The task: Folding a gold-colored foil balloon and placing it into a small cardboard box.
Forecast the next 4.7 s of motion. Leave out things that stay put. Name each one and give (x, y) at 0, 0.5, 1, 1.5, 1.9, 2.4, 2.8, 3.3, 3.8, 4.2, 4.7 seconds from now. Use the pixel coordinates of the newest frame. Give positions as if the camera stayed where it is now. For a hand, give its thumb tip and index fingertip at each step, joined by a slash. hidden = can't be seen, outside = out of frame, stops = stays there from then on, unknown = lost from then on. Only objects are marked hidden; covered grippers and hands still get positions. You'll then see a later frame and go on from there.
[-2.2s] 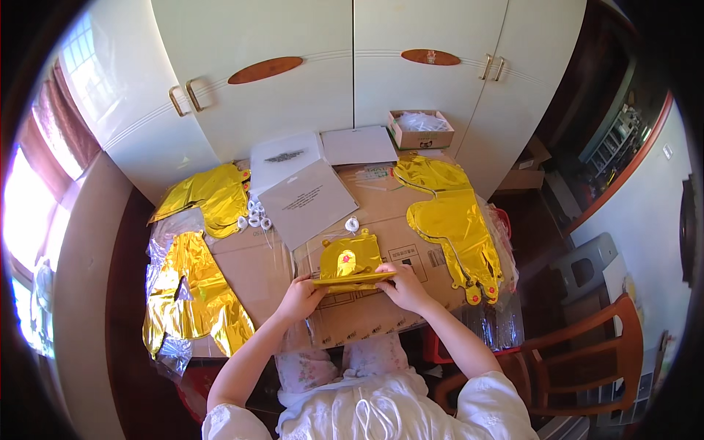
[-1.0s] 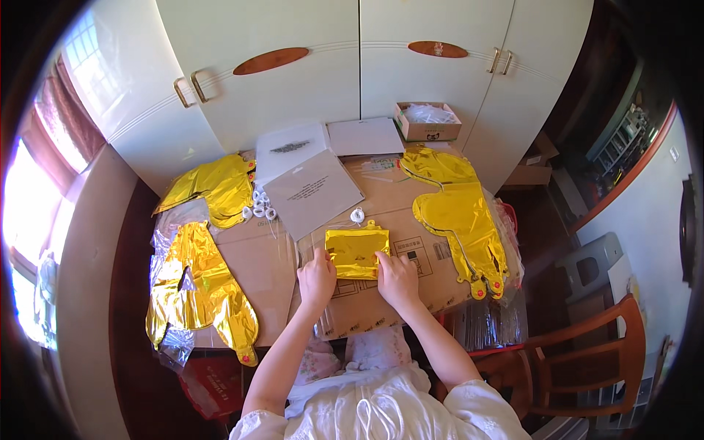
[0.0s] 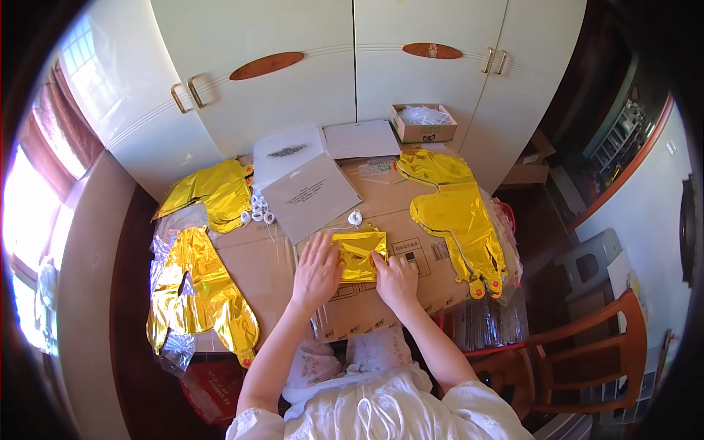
folded gold foil balloon: (355, 256) (354, 256) (353, 255) (352, 258) (351, 258) (352, 257) (356, 261) (347, 293) (351, 295) stops
left hand: (343, 265)/(334, 244) (365, 275)/(362, 246) unknown
right hand: (380, 268)/(375, 253) (382, 264)/(391, 251) (378, 266)/(379, 245) (366, 263)/(372, 234) (364, 264)/(372, 233) (363, 256)/(370, 227) (358, 262)/(362, 230) (360, 307)/(375, 292) (337, 259)/(337, 255) stops

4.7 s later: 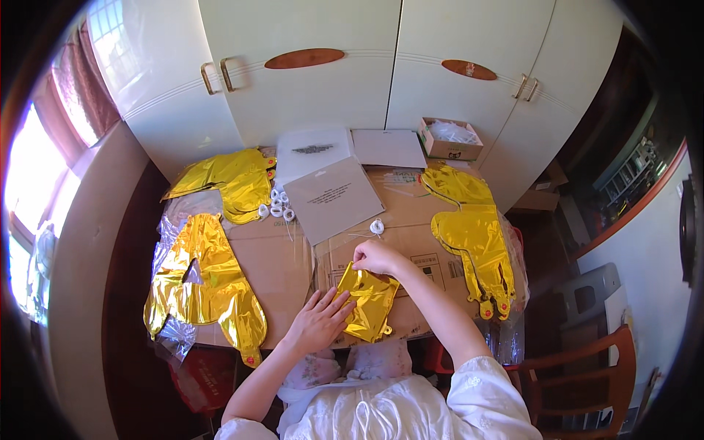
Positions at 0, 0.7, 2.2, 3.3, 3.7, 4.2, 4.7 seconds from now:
left hand: (345, 323)/(353, 301) (356, 331)/(357, 303) (360, 320)/(350, 285) (354, 349)/(360, 340) (356, 340)/(357, 333) (367, 356)/(368, 335) (360, 356)/(361, 331)
right hand: (353, 267)/(357, 263) (354, 296)/(339, 278) (379, 293)/(384, 268) (380, 333)/(364, 314) (383, 331)/(368, 311) (393, 325)/(372, 311) (393, 328)/(374, 316)

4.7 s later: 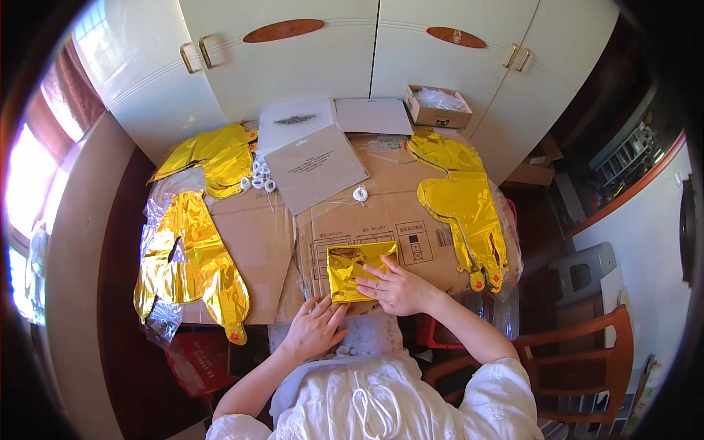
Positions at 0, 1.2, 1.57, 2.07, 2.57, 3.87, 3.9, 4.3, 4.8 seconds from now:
left hand: (346, 329)/(346, 303) (342, 310)/(344, 287) (347, 318)/(345, 286) (369, 285)/(352, 250) (359, 287)/(330, 248) (328, 327)/(338, 317) (330, 326)/(339, 316) (339, 322)/(345, 309) (344, 316)/(335, 308)
right hand: (380, 300)/(359, 288) (379, 303)/(357, 296) (358, 285)/(355, 254) (356, 288)/(351, 258) (359, 289)/(370, 243) (363, 305)/(349, 266) unknown

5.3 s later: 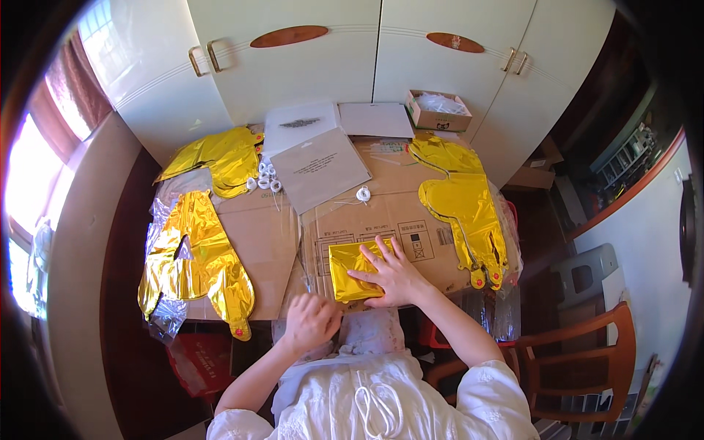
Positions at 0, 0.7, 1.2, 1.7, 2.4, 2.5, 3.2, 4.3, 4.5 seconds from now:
left hand: (340, 314)/(334, 299) (334, 312)/(346, 299) (346, 305)/(343, 300) (348, 297)/(343, 292) (332, 285)/(328, 280) (331, 287)/(328, 281) (360, 292)/(347, 253) (375, 295)/(348, 251) (374, 296)/(346, 252)

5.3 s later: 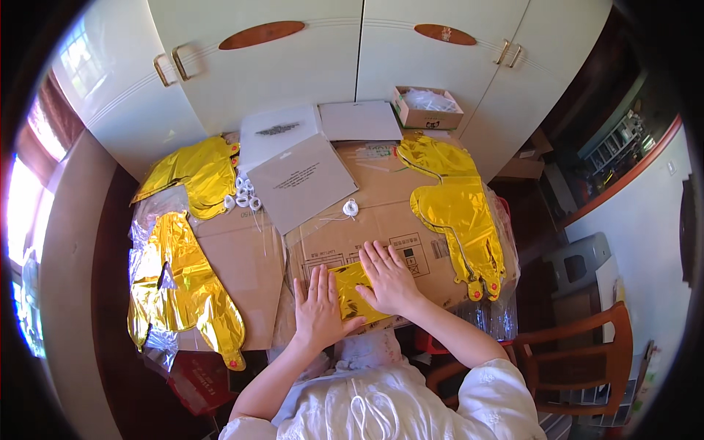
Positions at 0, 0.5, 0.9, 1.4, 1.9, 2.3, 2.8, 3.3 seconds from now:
folded gold foil balloon: (354, 294) (353, 290) (355, 293) (353, 293) (354, 288) (359, 284) stops
small white ribbon roll: (351, 208) (351, 208) (351, 208) (351, 208) (351, 208) (351, 208) (341, 229) (316, 309)
left hand: (363, 317)/(328, 271) (376, 312)/(345, 262) (376, 312)/(344, 262) (358, 313)/(320, 267) (350, 306)/(319, 264) (341, 253)/(341, 229) (339, 237)/(337, 232) (321, 303)/(325, 301)
right hand: (358, 286)/(362, 251) (356, 287)/(353, 253) (356, 294)/(357, 262) (357, 291)/(375, 251) (349, 297)/(335, 274) (353, 289)/(345, 264) (351, 292)/(344, 269) (350, 304)/(343, 273)

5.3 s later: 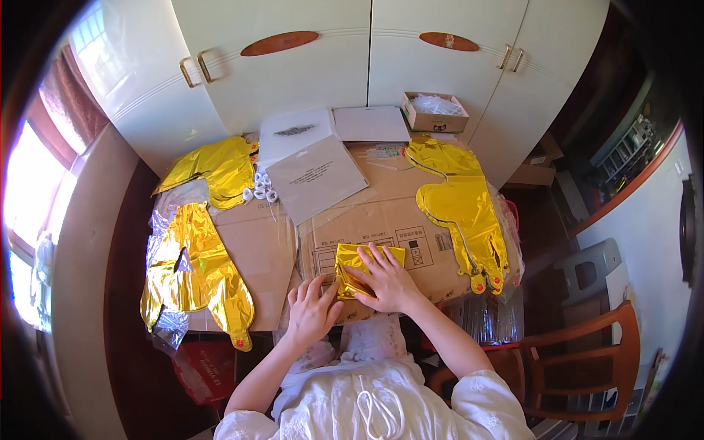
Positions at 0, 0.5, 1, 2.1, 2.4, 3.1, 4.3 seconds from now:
left hand: (340, 305)/(336, 284) (353, 303)/(340, 287) (349, 327)/(349, 299) (336, 286)/(336, 267) (326, 274)/(323, 255) (330, 271)/(330, 267) (356, 299)/(330, 260)

